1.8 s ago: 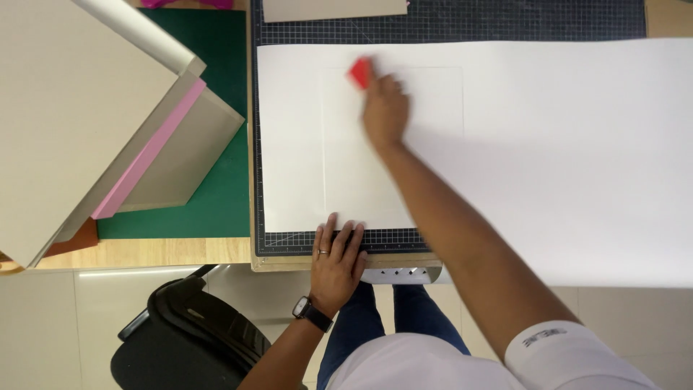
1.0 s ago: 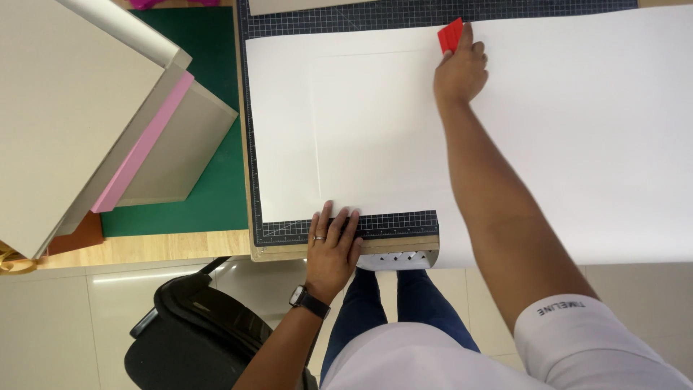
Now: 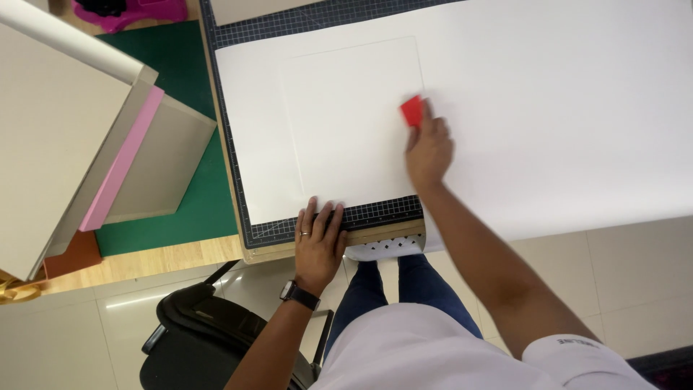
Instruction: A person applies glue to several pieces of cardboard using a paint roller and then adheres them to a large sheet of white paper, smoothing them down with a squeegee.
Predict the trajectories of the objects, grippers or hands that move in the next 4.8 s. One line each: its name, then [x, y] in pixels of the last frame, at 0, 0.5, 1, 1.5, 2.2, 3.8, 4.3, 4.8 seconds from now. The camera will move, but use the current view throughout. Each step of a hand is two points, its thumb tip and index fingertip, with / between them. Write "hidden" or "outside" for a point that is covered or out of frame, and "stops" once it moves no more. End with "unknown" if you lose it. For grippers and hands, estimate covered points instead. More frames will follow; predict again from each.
red squeegee: [413, 112] [472, 149] outside outside hidden outside stops
large white paper sheet: [466, 125] [466, 125] [466, 125] [466, 125] [485, 108] hidden [560, 68] [501, 91]
square grey cardboard piece: hidden hidden hidden hidden hidden hidden [345, 74] [345, 150]
left hand: [346, 230]/[345, 206] [350, 227]/[350, 204] [376, 158]/[370, 135] [354, 85]/[325, 39] [345, 68]/[327, 23] unknown
right hand: [406, 134]/[417, 106] [468, 165]/[486, 140] outside outside [409, 45]/[405, 3] unknown

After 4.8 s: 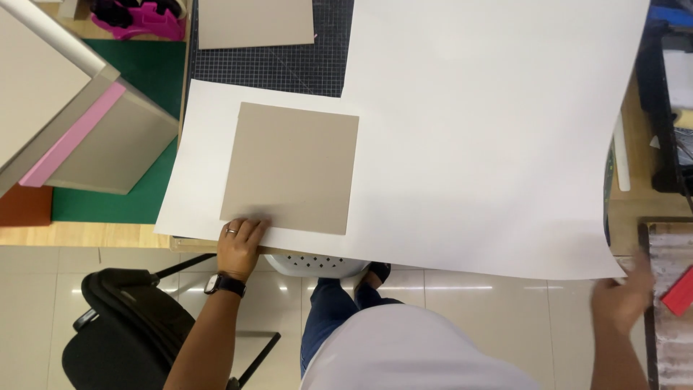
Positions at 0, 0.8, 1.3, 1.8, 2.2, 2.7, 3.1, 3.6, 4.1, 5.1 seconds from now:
large white paper sheet: [422, 141] [408, 144] [405, 137] [418, 115] [401, 95] [395, 102] stops
square grey cardboard piece: [291, 168] [292, 178] [292, 176] [292, 176] [290, 153] [283, 151] stops
square grey cardboard piece: hidden hidden hidden hidden hidden hidden hidden [299, 23] [400, 130] [400, 142]
square grey cardboard piece: [256, 22] [256, 22] [256, 22] [256, 22] [256, 22] [256, 22] outside [309, 37] [406, 148] [403, 155]
left hand: [249, 230]/[266, 218] [262, 253]/[271, 232] [261, 254]/[270, 232] [265, 246]/[272, 228] [280, 230]/[280, 210] [227, 62]/[213, 46] [227, 40]/[206, 37] [269, 102]/[258, 86] [356, 199]/[348, 181] [353, 208]/[342, 190]
right hand: [616, 281]/[642, 249] [589, 107]/[635, 107] [616, 68]/[629, 67] unknown

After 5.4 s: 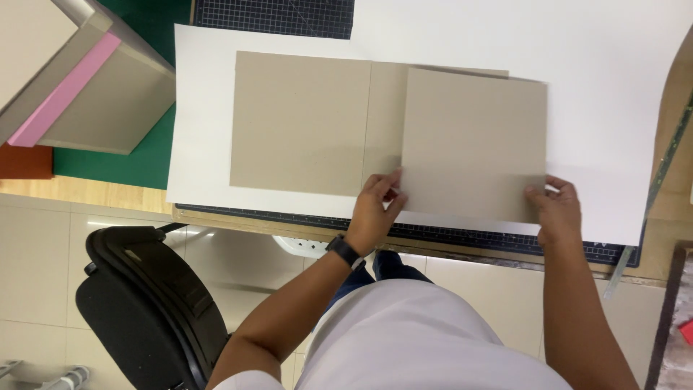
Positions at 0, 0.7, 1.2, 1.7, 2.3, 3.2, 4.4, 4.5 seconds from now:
square grey cardboard piece: [474, 145] [593, 149] [590, 149] [586, 140] [579, 132] [573, 143] [567, 146] [566, 146]
left hand: [403, 196]/[401, 170] [371, 208]/[376, 152] [370, 207]/[374, 155] [371, 204]/[374, 152] [366, 183]/[372, 149] [363, 186]/[369, 142] [356, 184]/[363, 141] [357, 184]/[363, 140]
right hand: [528, 188]/[545, 179] [626, 188]/[672, 179] [622, 185]/[663, 173] [623, 177]/[659, 152] [633, 163]/[640, 205] [616, 175]/[653, 158] [605, 184]/[633, 168] [604, 184]/[634, 167]

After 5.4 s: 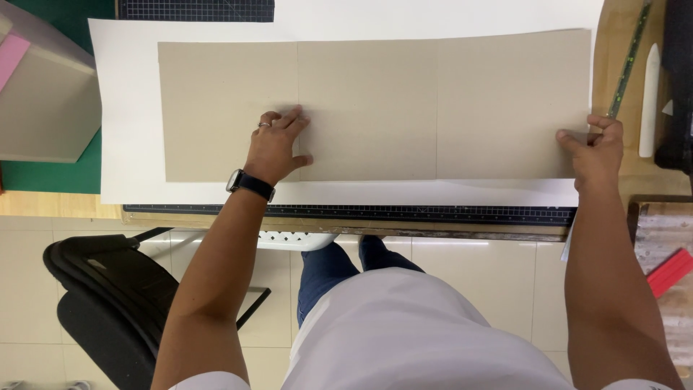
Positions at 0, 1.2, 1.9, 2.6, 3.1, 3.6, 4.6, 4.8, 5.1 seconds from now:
square grey cardboard piece: [511, 106] [511, 111] [506, 111] [493, 111] stops
left hand: [309, 161]/[307, 121] [298, 149]/[305, 123] [293, 145]/[299, 115] [282, 142]/[289, 114] [456, 150]/[466, 126] [674, 183]/outside [681, 172]/outside [674, 175]/[688, 177] [679, 170]/outside
right hand: [561, 132]/[589, 121] [551, 137]/[575, 129] [546, 136]/[576, 128] [535, 143]/[561, 129] outside outside outside outside outside

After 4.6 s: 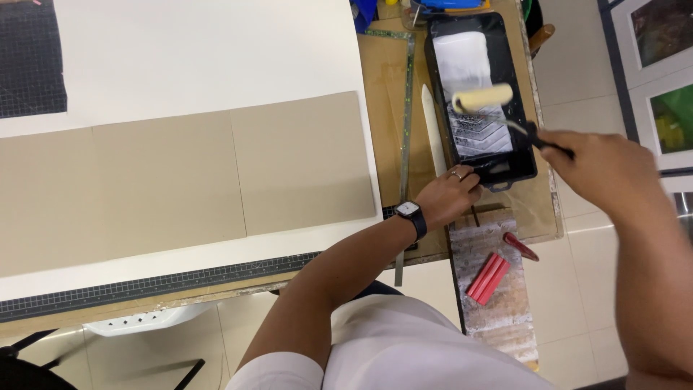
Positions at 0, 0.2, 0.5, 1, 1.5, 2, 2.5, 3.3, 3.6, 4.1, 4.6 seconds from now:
paint roller with black handle: [502, 119] [493, 133] [502, 155] [489, 116] [494, 110] [389, 142] [263, 144] [140, 155] [132, 156] [138, 152] [266, 137]
left hand: [467, 192]/[477, 188] [463, 195]/[472, 195] [464, 191]/[480, 187] [466, 191]/[473, 193] [438, 192]/[470, 173] [246, 223]/[186, 208] [253, 222]/[192, 207] stops
right hand: [548, 149]/[541, 134] [527, 165]/[521, 153] [543, 179]/[535, 168] [522, 145]/[517, 130] [555, 143]/[548, 124] [456, 134]/[430, 124] [299, 145]/[287, 132] [168, 152]/[153, 142] [158, 149]/[145, 140] [165, 141]/[152, 132] [303, 134]/[286, 121]

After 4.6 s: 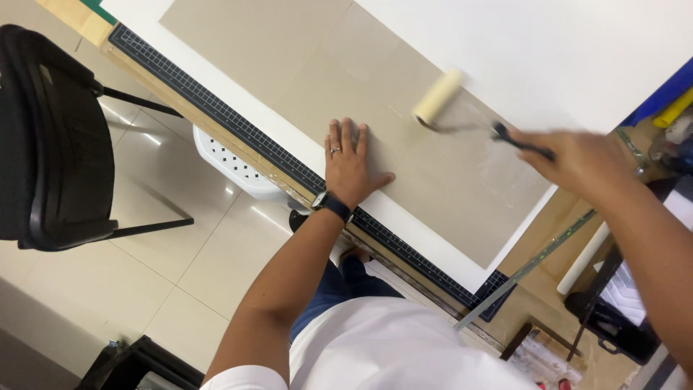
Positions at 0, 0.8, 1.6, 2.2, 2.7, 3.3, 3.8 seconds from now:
paint roller with black handle: [463, 126] [507, 159] [536, 182] [497, 149] [563, 201] [565, 207] [583, 226]
right hand: [523, 158]/[513, 134] [578, 196]/[562, 171] [613, 221]/[593, 192] [564, 181]/[549, 160] [633, 243]/[620, 213] [637, 248]/[622, 220] [672, 276]/[658, 243]

